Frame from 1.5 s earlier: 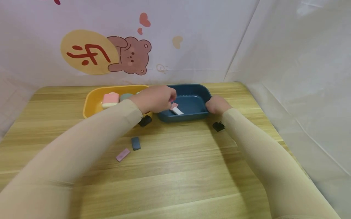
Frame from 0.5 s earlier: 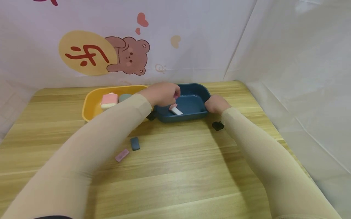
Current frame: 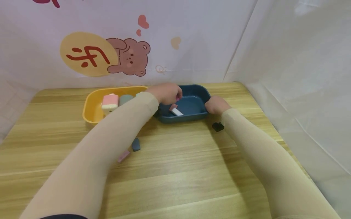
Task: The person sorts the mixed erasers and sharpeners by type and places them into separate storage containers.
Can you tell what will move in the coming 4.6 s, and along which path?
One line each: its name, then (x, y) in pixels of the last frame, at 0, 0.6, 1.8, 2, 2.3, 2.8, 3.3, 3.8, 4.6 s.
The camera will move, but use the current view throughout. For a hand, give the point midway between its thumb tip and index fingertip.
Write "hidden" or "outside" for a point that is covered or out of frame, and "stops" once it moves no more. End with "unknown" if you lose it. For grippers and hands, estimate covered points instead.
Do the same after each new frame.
magenta eraser: (178, 99) (170, 107) (168, 109) stops
left hand: (179, 102) (173, 105) (168, 108) (167, 105) (172, 94) (151, 123) (137, 149) (135, 148) (142, 144)

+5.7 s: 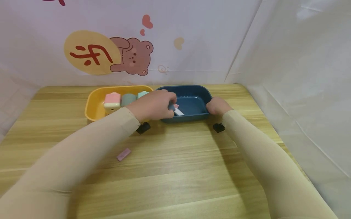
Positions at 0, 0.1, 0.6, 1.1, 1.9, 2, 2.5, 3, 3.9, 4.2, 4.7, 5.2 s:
gray-blue eraser: (172, 107) (174, 105) (183, 96) (187, 94) (184, 106) (184, 106) (184, 107) stops
left hand: (173, 110) (175, 107) (184, 97) (189, 95) (187, 104) (187, 104) (187, 104) (187, 102) (175, 114) (149, 140) (131, 150) (132, 153)

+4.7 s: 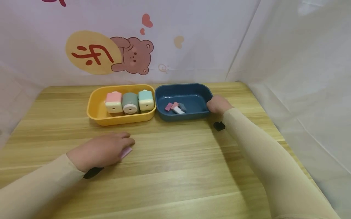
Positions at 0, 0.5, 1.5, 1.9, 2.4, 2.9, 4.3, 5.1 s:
long lilac-pink eraser: (126, 153) (128, 152) (130, 152) (133, 150) (138, 147) (142, 142) (155, 122) (166, 107)
left hand: (132, 148) (132, 151) (129, 154) (133, 151) (139, 148) (144, 144) (156, 125) (167, 109)

